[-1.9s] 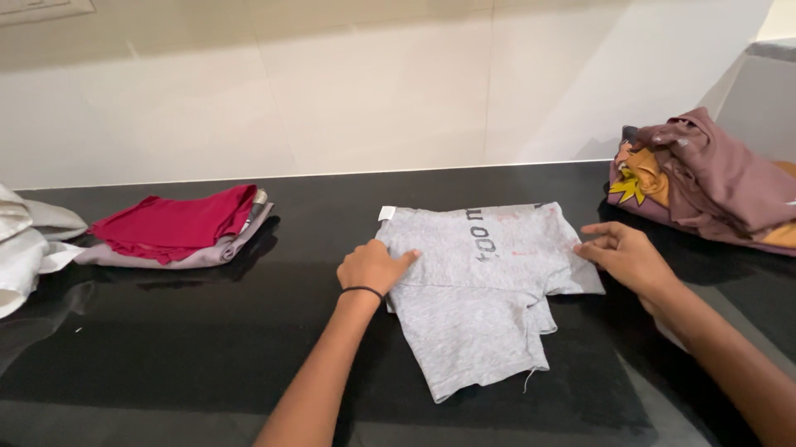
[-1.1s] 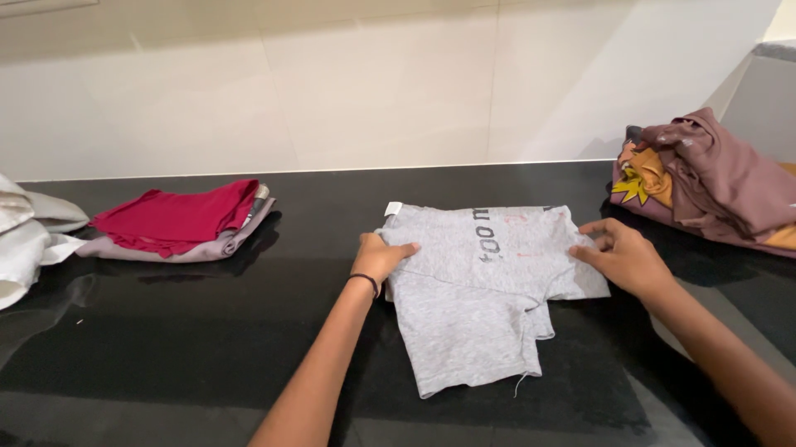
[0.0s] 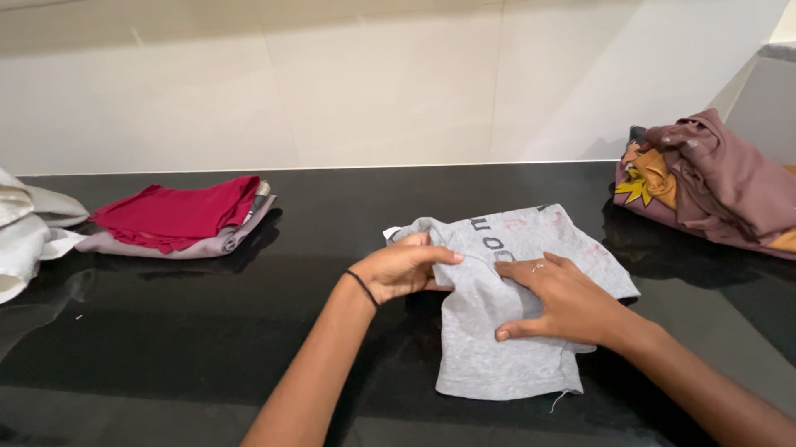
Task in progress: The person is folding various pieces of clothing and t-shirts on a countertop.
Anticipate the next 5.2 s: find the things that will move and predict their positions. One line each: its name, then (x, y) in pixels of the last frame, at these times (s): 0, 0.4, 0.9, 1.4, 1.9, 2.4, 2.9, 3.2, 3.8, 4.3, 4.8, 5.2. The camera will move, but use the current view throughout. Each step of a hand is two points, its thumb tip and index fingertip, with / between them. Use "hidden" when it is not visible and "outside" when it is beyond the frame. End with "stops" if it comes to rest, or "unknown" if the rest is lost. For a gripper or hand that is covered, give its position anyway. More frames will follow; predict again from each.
grey printed t-shirt: (504, 283) (502, 255) (494, 261) (490, 248) (561, 307) (532, 306) (509, 282) (512, 277) (513, 277) (509, 280) stops
left hand: (457, 255)/(455, 247) (448, 232)/(459, 229) (429, 212)/(403, 221) (469, 274)/(478, 263) (458, 270)/(469, 254) (497, 270)/(484, 250) (511, 281)/(496, 250) (489, 270)/(484, 263) (507, 281)/(491, 280) (488, 261)/(463, 274) (495, 287)/(484, 253) (496, 287)/(483, 254)
right hand: (500, 340)/(494, 266) (513, 292)/(511, 246) (549, 285)/(531, 262) (563, 278)/(536, 244) (645, 277)/(623, 255) (537, 262)/(532, 238) (531, 280)/(539, 242) (569, 248)/(574, 215) (588, 243)/(582, 224) (535, 260)/(534, 225) (513, 295)/(504, 263) (555, 271)/(566, 238)

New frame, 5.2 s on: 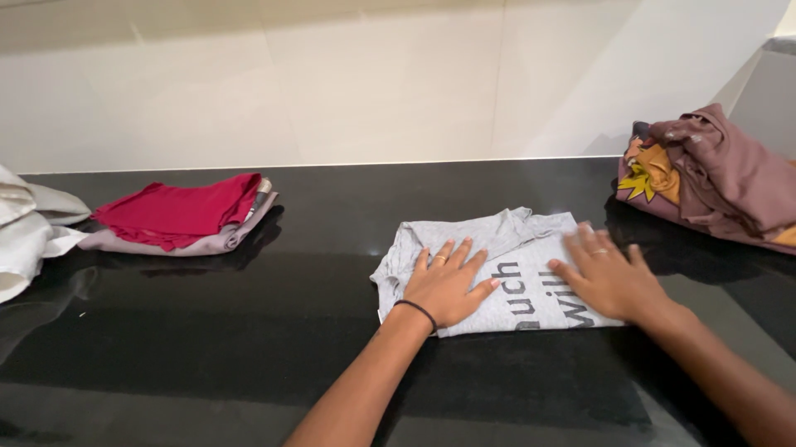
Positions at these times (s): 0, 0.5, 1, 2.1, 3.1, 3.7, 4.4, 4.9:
grey printed t-shirt: (504, 273) (503, 268) (536, 281) (538, 263) (518, 267) (500, 265) (504, 250) (502, 250)
left hand: (495, 283)/(483, 250) (464, 263)/(460, 265) (439, 265)/(472, 255) (479, 248)/(479, 270) (511, 283)/(494, 237) (489, 265)/(485, 257) (518, 302)/(505, 269) (503, 289)/(505, 273)
right hand: (553, 267)/(565, 234) (518, 319)/(498, 288) (616, 278)/(559, 258) (602, 265)/(590, 262) (546, 259)/(540, 225) (534, 281)/(519, 246) (553, 270)/(543, 242) (534, 283)/(523, 256)

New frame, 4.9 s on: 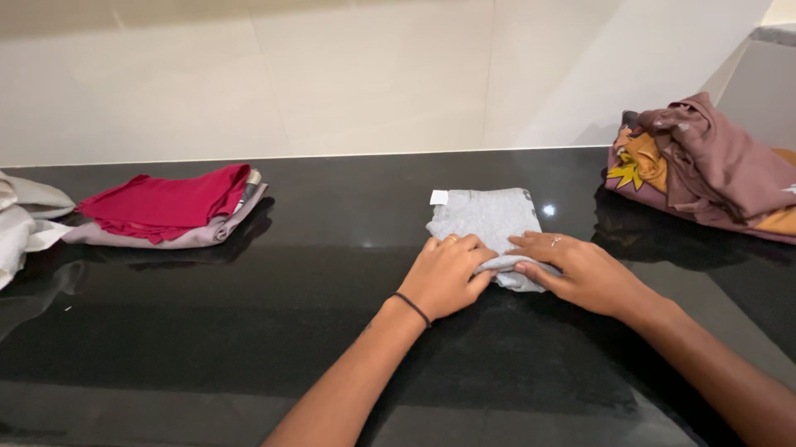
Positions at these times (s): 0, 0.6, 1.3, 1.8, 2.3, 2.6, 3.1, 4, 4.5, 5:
grey printed t-shirt: (491, 238) (493, 244) (481, 265) (493, 256) (491, 250) (491, 249) (504, 257) (494, 245) (452, 248) (400, 245)
left hand: (492, 277)/(494, 262) (456, 273)/(468, 269) (489, 322)/(489, 263) (505, 289)/(499, 267) (499, 275)/(496, 257) (479, 280)/(500, 258) (490, 255)/(481, 241) (457, 283)/(458, 252) (377, 211)/(381, 215) (402, 250)/(382, 217)
right hand: (522, 271)/(512, 245) (543, 283)/(534, 258) (513, 291)/(501, 275) (560, 264)/(543, 236) (522, 302)/(511, 270) (528, 294)/(522, 278) (559, 243)/(580, 259) (554, 271)/(534, 235) (498, 211)/(489, 212) (446, 228)/(451, 205)

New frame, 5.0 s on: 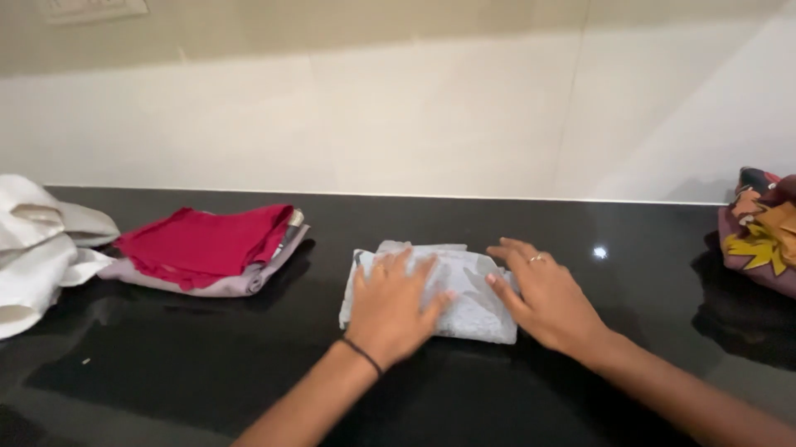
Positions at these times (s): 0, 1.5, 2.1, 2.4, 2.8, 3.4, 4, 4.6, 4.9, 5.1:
grey printed t-shirt: (442, 292) (380, 250) stops
magenta t-shirt: (206, 243) (191, 232) (365, 231) (605, 406) (576, 401) (572, 390) (644, 400) (637, 403) (627, 392) (612, 381)
left hand: (444, 294)/(424, 256) (244, 237)/(223, 228) (296, 138)/(320, 140) (462, 268)/(461, 265) (450, 293)/(425, 301) (458, 266)/(450, 299) (479, 315)/(445, 318) (588, 442)/(570, 366) (559, 398)/(547, 349) (441, 314)/(422, 299)
right hand: (492, 276)/(499, 249) (479, 301)/(478, 271) (528, 282)/(523, 257) (675, 282)/(634, 287) (596, 359)/(586, 338) (508, 333)/(515, 327) (728, 348)/(742, 334) (576, 353)/(567, 310) (609, 338)/(596, 298) (609, 346)/(593, 304)

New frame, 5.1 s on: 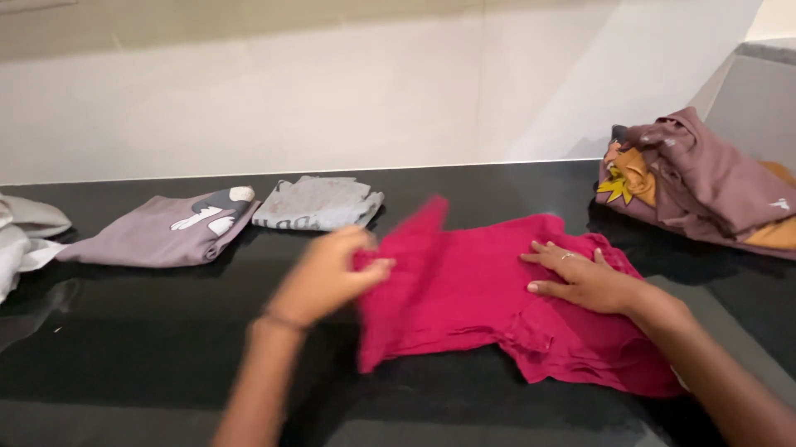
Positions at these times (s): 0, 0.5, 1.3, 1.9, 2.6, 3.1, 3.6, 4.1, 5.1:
magenta t-shirt: (510, 296) (475, 295) (445, 310) (480, 321) (479, 364) (453, 323) (453, 321) (450, 315) (449, 327)
left hand: (385, 272)/(368, 262) (380, 315)/(341, 297) (203, 307)/(208, 318) (274, 339)/(257, 309) (263, 344)/(265, 346) (424, 303)/(409, 281) (432, 347)/(409, 303) (466, 265)/(445, 237) (472, 296)/(459, 259)
right hand: (536, 290)/(523, 257) (533, 292)/(523, 259) (555, 305)/(540, 269) (650, 359)/(617, 315) (706, 308)/(699, 300) (579, 259)/(571, 244) (569, 319)/(549, 286) (516, 270)/(506, 248) (515, 280)/(511, 247)

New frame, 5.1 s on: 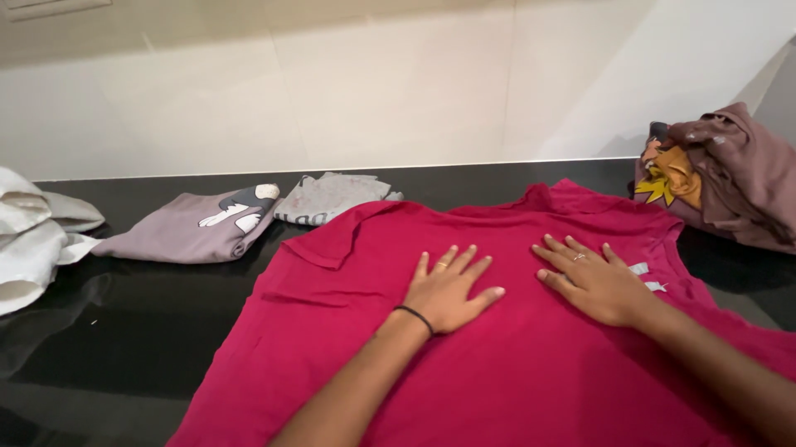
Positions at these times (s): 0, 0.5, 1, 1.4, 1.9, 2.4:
left hand: (499, 295)/(485, 257) (351, 280)/(339, 251) (300, 269)/(292, 257) (293, 258)/(306, 218) (355, 222)/(349, 202) (400, 223)/(391, 219)

